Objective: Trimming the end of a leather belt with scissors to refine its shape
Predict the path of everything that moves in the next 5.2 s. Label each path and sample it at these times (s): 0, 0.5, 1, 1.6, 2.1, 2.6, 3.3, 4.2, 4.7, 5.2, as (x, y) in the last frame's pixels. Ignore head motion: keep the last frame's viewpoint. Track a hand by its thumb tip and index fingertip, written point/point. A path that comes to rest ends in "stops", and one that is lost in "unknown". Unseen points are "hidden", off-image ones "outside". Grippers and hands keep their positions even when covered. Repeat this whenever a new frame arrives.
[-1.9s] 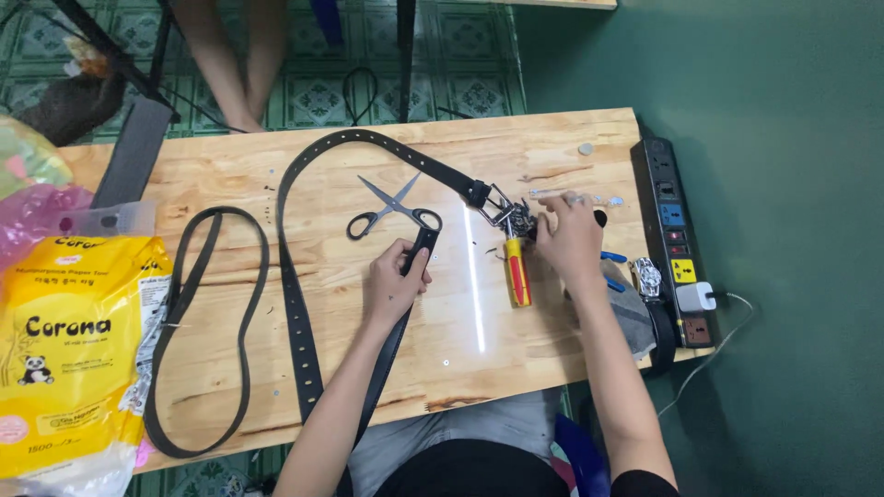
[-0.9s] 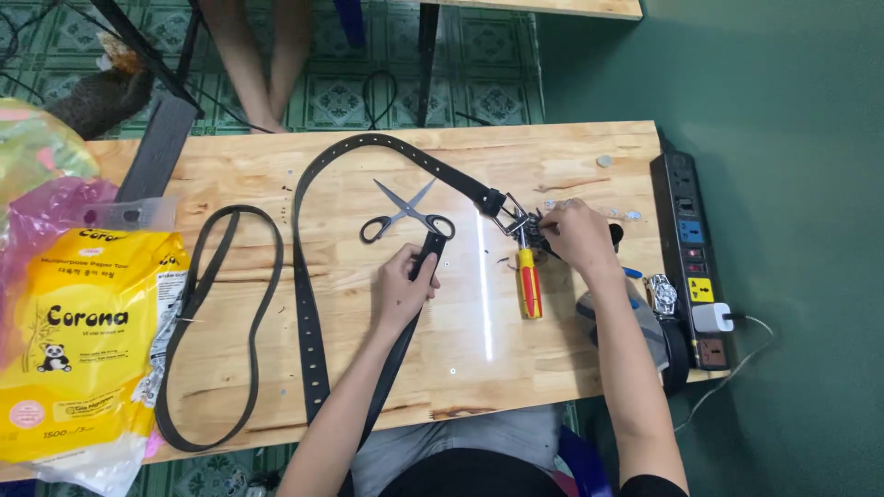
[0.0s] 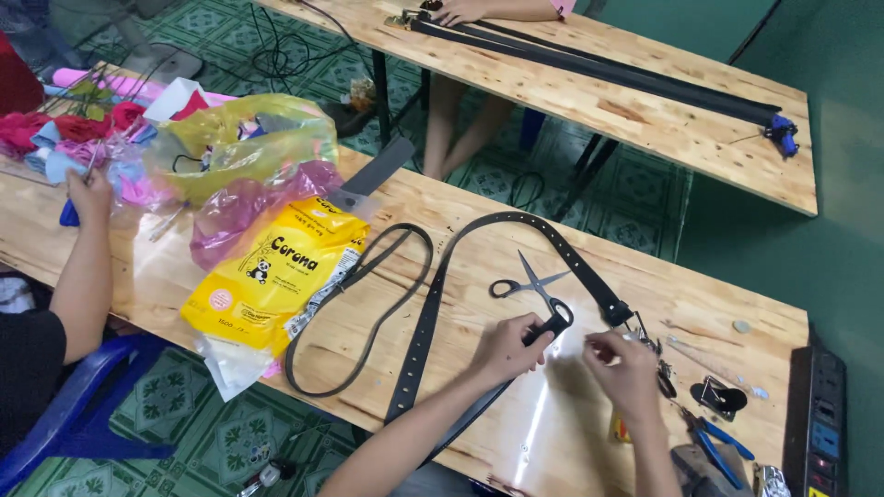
black leather belt with buckle: (522, 348) (520, 348) (521, 350) (519, 353) (524, 352) (531, 354) (529, 356) (478, 325) (469, 323) (484, 332)
black-handled scissors: (536, 286) (536, 286) (536, 286) (536, 286) (536, 286) (536, 286) (536, 286) (536, 286) (556, 291) (614, 359)
left hand: (551, 334)/(547, 341) (552, 333)/(549, 340) (552, 336)/(547, 342) (551, 336)/(552, 338) (556, 336)/(555, 339) (556, 341)/(558, 341) (553, 344)/(556, 340) (479, 291)/(490, 292) (464, 287)/(475, 289) (487, 292)/(499, 294)
right hand: (585, 350)/(586, 339) (562, 337)/(559, 331) (571, 341)/(564, 337) (565, 346)/(566, 340) (574, 345)/(577, 341) (698, 375)/(703, 364) (662, 388)/(668, 367) (545, 309)/(542, 297) (560, 307)/(555, 278) (617, 359)/(609, 359)

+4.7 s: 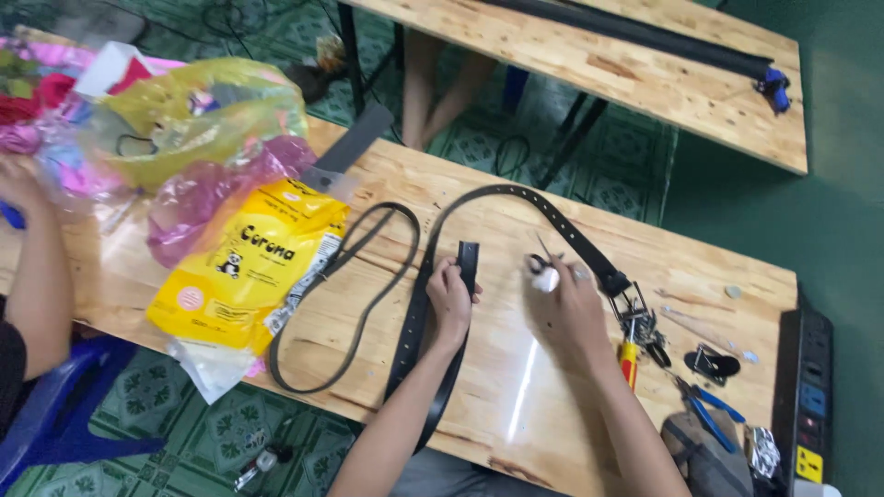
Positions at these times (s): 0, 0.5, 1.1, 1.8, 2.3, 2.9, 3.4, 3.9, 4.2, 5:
black leather belt with buckle: (464, 304) (480, 312) (489, 316) (492, 317) (495, 320) (501, 330) (504, 329) (504, 331) (505, 331) (498, 336)
black-handled scissors: (552, 265) (612, 332) (622, 352) (618, 383) (626, 354) (587, 327) (575, 326) (576, 333) (574, 330) (568, 348)
left hand: (457, 267)/(469, 268) (481, 270)/(493, 271) (495, 275)/(506, 280) (500, 279)/(509, 283) (503, 281)/(514, 285) (528, 293)/(535, 287) (535, 299)/(540, 287) (539, 306)/(541, 291) (536, 299)/(541, 289) (532, 312)/(539, 296)
right hand: (558, 284)/(553, 254) (616, 334)/(608, 333) (612, 350)/(605, 338) (633, 387)/(616, 378) (636, 361)/(626, 345) (585, 341)/(587, 325) (583, 333)/(580, 326) (576, 342)/(575, 328) (574, 336)/(573, 332) (571, 341)/(566, 336)

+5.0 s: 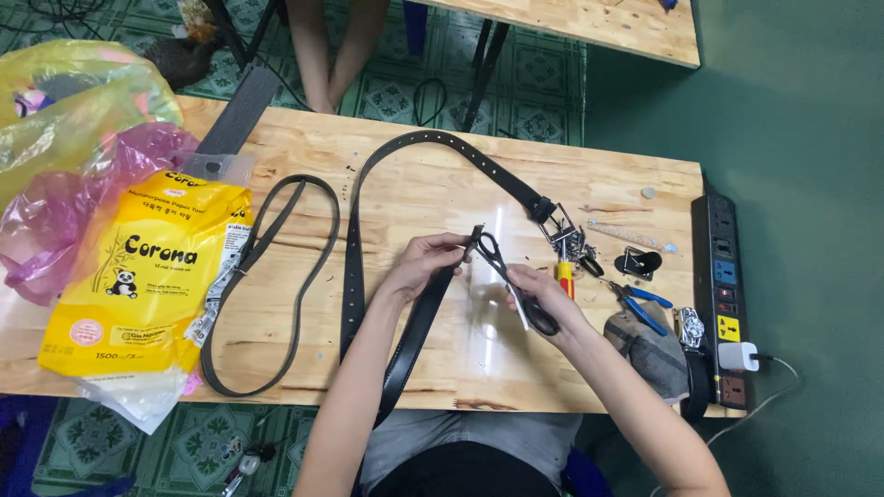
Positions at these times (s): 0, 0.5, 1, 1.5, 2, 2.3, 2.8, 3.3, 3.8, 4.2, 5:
black-handled scissors: (508, 282) (522, 265) (510, 258) (510, 261) (504, 256) (508, 254) (501, 263) (502, 255) (501, 256) (502, 257) (498, 244)
left hand: (464, 255)/(469, 239) (468, 247)/(471, 236) (461, 239)/(464, 233) (463, 241)/(464, 236) (460, 238)/(463, 236) (461, 239)/(462, 237) (459, 237)/(461, 233) (453, 233)/(456, 233) stops
right hand: (507, 274)/(503, 271) (550, 302)/(527, 262) (531, 276)/(521, 266) (533, 274)/(522, 262) (541, 264)/(536, 248) (540, 265)/(531, 269) (532, 271)/(528, 278) (543, 265)/(535, 249) (543, 271)/(536, 252) (542, 270)/(535, 250) (537, 278)/(534, 256)

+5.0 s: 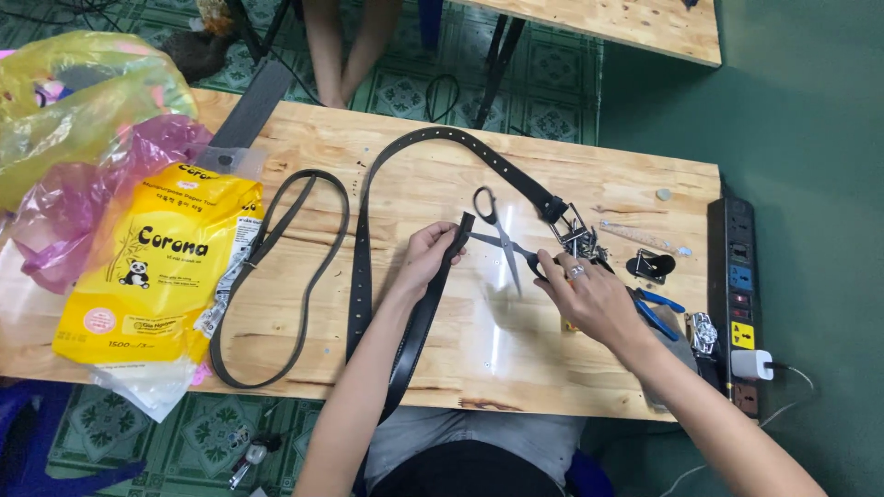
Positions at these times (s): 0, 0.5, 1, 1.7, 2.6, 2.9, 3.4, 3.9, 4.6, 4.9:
black-handled scissors: (506, 243) (508, 255) (503, 258) (503, 255) (518, 262) (520, 264) (525, 287) (535, 304) (622, 229) (622, 231)
left hand: (457, 230)/(463, 231) (460, 232)/(465, 231) (459, 233)/(464, 231) (462, 235)/(468, 236) (464, 234)/(468, 237) (468, 237)/(471, 239) (482, 253)/(484, 247) (460, 230)/(458, 229) stops
right hand: (545, 279)/(542, 256) (560, 248)/(544, 252) (552, 279)/(547, 261) (545, 311)/(535, 278) (575, 266)/(561, 254) (575, 270)/(560, 263) (581, 305)/(567, 289) (590, 317)/(572, 302) (645, 255)/(643, 245) (624, 269)/(651, 249)

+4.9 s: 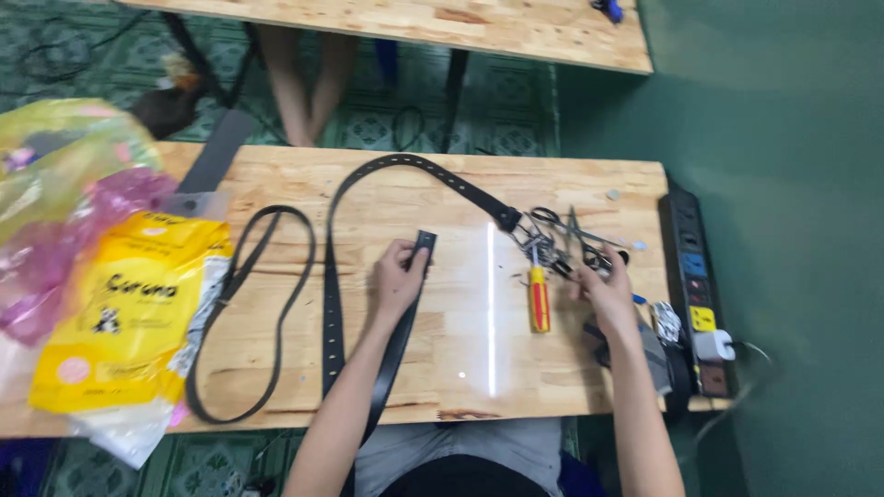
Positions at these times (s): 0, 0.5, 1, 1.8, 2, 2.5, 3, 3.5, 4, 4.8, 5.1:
black leather belt with buckle: (412, 294) (411, 298) (415, 296) (409, 277) (407, 279) (399, 281) (398, 290) (404, 287) (402, 289) (408, 281) (404, 280)
left hand: (421, 251)/(420, 252) (421, 251)/(419, 251) (420, 252)/(422, 253) (421, 229)/(421, 227) (417, 229)/(419, 224) (414, 227)/(421, 215) (413, 232)/(426, 222) (422, 233)/(424, 233) (421, 235)/(422, 232) (420, 228)/(426, 241) (431, 232)/(432, 231)
right hand: (581, 269)/(605, 248) (585, 276)/(596, 252) (597, 296)/(610, 268) (454, 239)/(472, 217) (436, 240)/(448, 215) (429, 234)/(429, 215) (433, 235)/(429, 225) (437, 241)/(435, 226) (436, 243)/(434, 224) (430, 248)/(429, 231) (432, 243)/(433, 231)

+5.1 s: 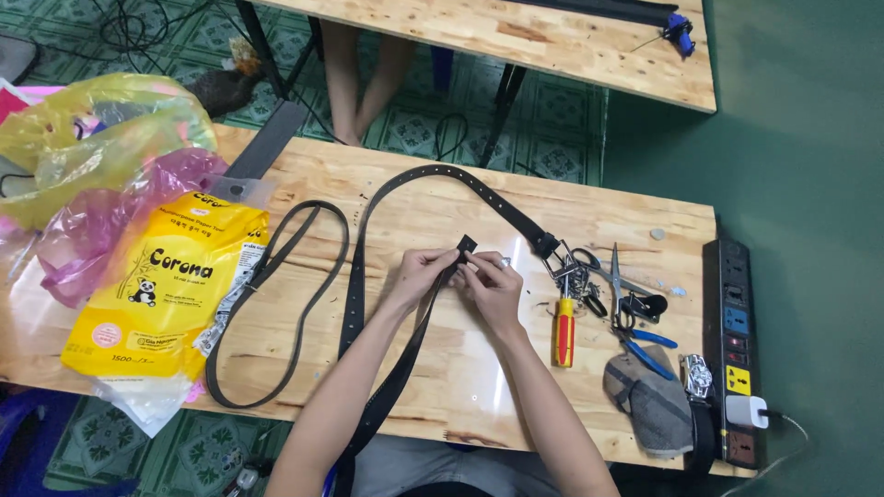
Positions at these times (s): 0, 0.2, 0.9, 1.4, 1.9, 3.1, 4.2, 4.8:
right hand: (463, 263)/(465, 252) (466, 262)/(465, 252) (470, 264)/(472, 265) (469, 269)/(473, 270) (478, 270)/(477, 270) (462, 264)/(463, 261) (467, 267)/(470, 268) (466, 265)/(472, 269)

